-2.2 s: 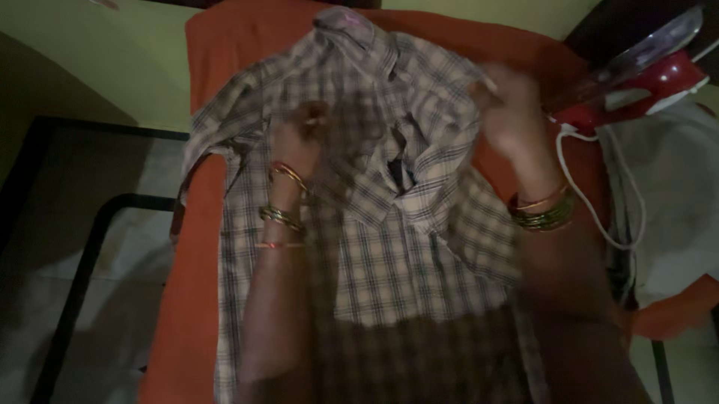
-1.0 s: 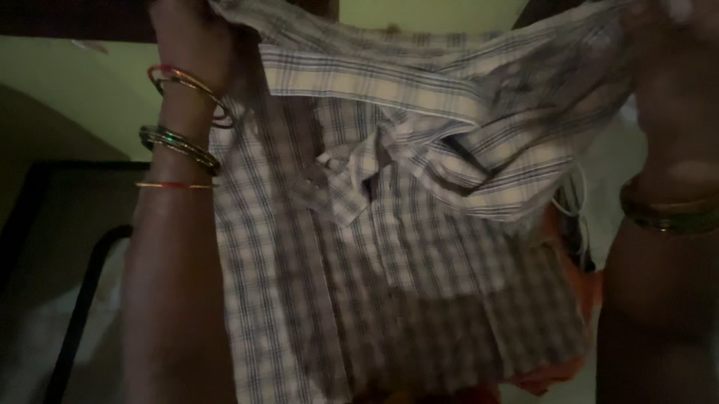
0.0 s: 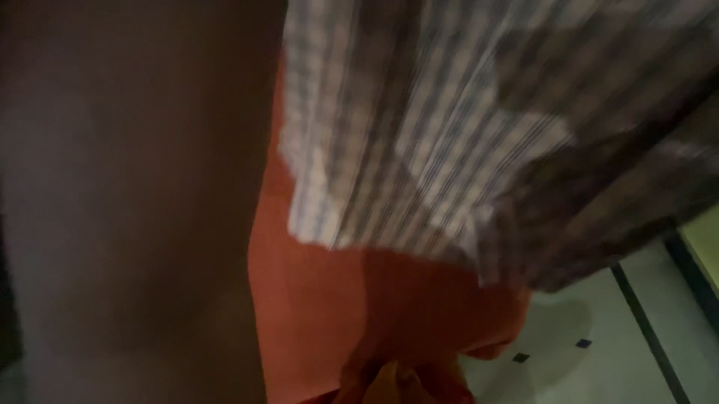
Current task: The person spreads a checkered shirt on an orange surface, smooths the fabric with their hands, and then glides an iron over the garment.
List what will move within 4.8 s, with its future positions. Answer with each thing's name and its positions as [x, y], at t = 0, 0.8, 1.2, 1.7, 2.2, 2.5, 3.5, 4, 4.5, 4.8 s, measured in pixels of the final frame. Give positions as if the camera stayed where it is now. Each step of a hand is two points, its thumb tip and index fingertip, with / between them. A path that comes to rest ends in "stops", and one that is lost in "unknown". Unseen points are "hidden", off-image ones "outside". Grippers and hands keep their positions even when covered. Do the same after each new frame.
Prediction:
checkered long-sleeved shirt: [472, 112] [623, 171] [486, 214] [457, 212] [446, 194] [446, 204] [425, 183] [437, 186] [437, 157] [434, 175]
left hand: [200, 37]/[196, 24] [229, 19]/[226, 8] [244, 40]/[243, 32] [197, 134]/[193, 128] [250, 166]/[238, 172] [273, 179]/[258, 176] [240, 169]/[214, 158] [213, 174]/[196, 177] [268, 221]/[225, 206] [233, 226]/[192, 206]

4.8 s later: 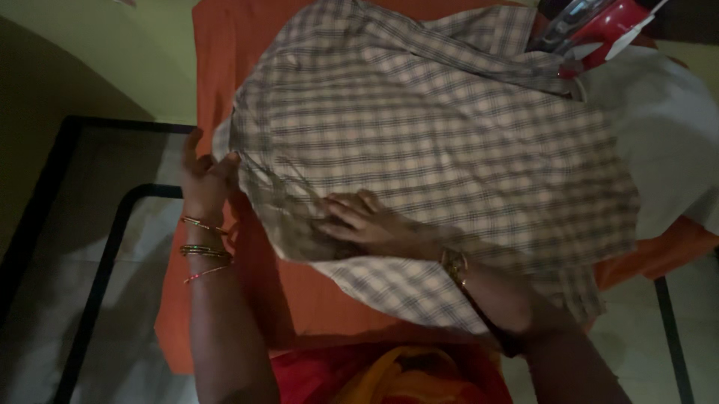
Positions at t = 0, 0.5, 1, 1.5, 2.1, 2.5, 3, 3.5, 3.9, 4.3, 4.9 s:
checkered long-sleeved shirt: [427, 157] [427, 160] [425, 159] [427, 141] [423, 153] [421, 152] [429, 158] [425, 149] [425, 129] [416, 118] [414, 113]
left hand: [235, 159]/[205, 134] [240, 168]/[212, 145] [428, 317]/[443, 290] [386, 183]/[388, 184] [410, 281]/[426, 262] [260, 219]/[267, 208] [286, 274]/[300, 237] [272, 251]/[295, 234] [263, 215]/[276, 198] [264, 173]/[276, 153] [306, 173]/[319, 165]
right hand: [341, 246]/[322, 225] [358, 243]/[342, 211] [481, 197]/[479, 172] [528, 261]/[511, 232] [568, 260]/[559, 238] [615, 223]/[640, 216] [644, 220]/[653, 226] [666, 208]/[671, 204] [664, 180]/[669, 173] [648, 141]/[641, 130] [628, 145]/[627, 142]

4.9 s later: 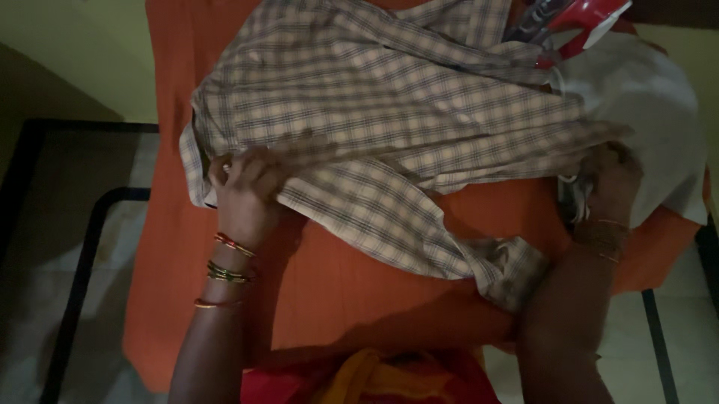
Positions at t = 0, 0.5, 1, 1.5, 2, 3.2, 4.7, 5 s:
checkered long-sleeved shirt: [388, 112] [390, 111] [389, 111] [385, 115] [388, 114] [381, 127] [379, 127] [375, 133]
left hand: [277, 177]/[289, 169] [251, 164]/[260, 140] [368, 214]/[411, 192] [396, 309]/[408, 305] [217, 199]/[221, 191] [208, 185]/[195, 173] [176, 195]/[149, 182] [137, 117]/[126, 96]
right hand: [603, 139]/[602, 136] [645, 141]/[643, 135] [609, 133]/[638, 131] [628, 144]/[625, 147] [594, 200]/[601, 205] [553, 183]/[553, 185] [552, 157]/[552, 146] [543, 108]/[559, 110]

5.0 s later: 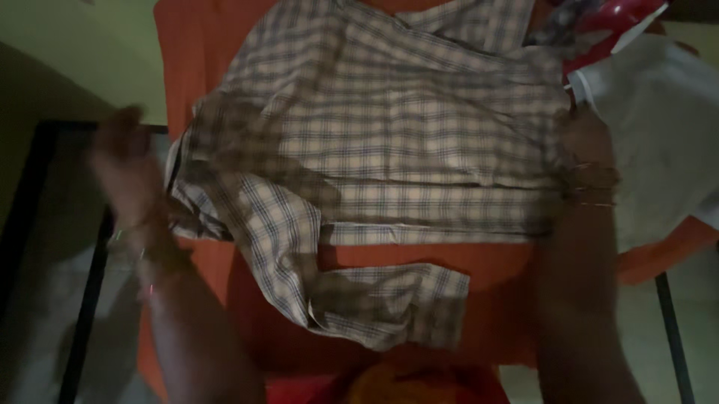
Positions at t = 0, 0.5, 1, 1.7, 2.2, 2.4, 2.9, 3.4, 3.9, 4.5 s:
left hand: [140, 134]/[129, 113] [236, 97]/[217, 102] [212, 75]/[197, 75] [395, 233]/[421, 197] [339, 230]/[374, 201] [353, 221]/[357, 202] [324, 191]/[335, 180] [493, 195]/[499, 152] [505, 201]/[505, 194] [500, 233]/[497, 221]
right hand: [557, 113]/[574, 114] [535, 111]/[573, 84] [562, 108]/[583, 91] [485, 212]/[486, 190] [519, 241]/[503, 214] [528, 226]/[515, 211] [612, 147]/[601, 146] [596, 178]/[576, 173] [464, 205]/[464, 190] [575, 159]/[574, 147]

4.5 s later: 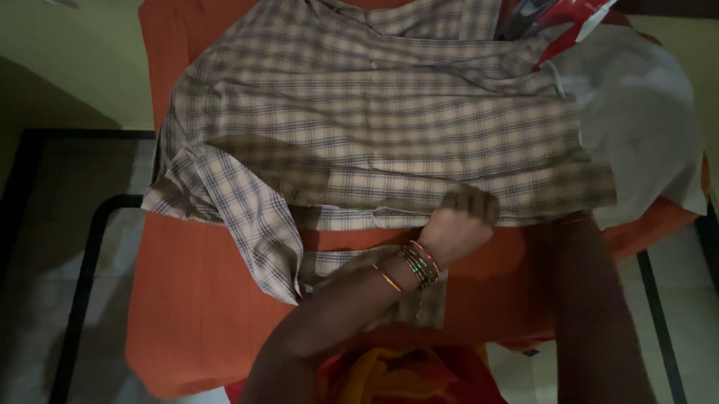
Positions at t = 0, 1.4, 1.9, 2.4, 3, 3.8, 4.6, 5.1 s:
checkered long-sleeved shirt: [371, 129] [363, 128] [361, 123] [373, 134] [365, 137] [363, 131] [360, 125] [364, 108]
left hand: [481, 211]/[477, 200] [278, 269]/[291, 254] [199, 83]/[200, 54] [159, 132]/[142, 122] [183, 179]/[163, 185] [239, 155]/[227, 141] [404, 271]/[408, 242] [315, 165]/[307, 143]
right hand: [551, 143]/[550, 132] [449, 212]/[448, 203] [441, 128]/[444, 127] [370, 219]/[364, 195] [365, 216]/[354, 204] [345, 227]/[341, 182] [390, 190]/[379, 183] [410, 173]/[393, 172]

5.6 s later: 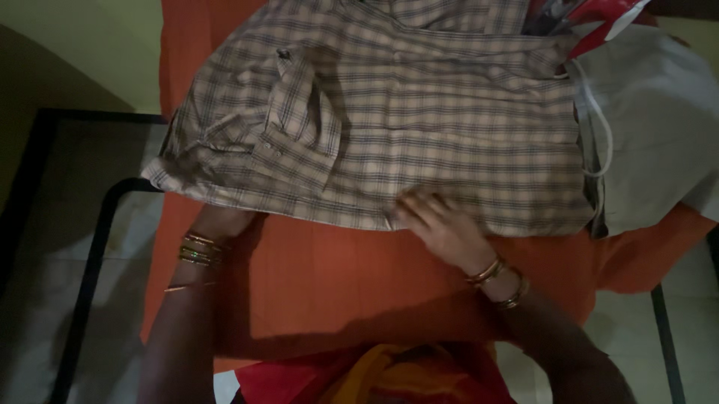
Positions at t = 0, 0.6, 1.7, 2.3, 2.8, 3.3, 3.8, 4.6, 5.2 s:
checkered long-sleeved shirt: [382, 118] [381, 121] [385, 124] [387, 127] [381, 133] [383, 129] [386, 127] [378, 134] [374, 133]
left hand: [262, 188]/[252, 167] [238, 224]/[224, 201] [226, 134]/[222, 119] [214, 129]/[210, 118] [218, 137]/[214, 120] [219, 153]/[215, 117] [178, 154]/[171, 125] [266, 178]/[280, 162] [277, 158]/[270, 149]
right hand: [413, 220]/[403, 208] [559, 202]/[561, 194] [309, 209]/[299, 170] [340, 190]/[317, 173] [468, 127]/[469, 106] [602, 154]/[599, 142] [547, 173]/[546, 169] outside outside

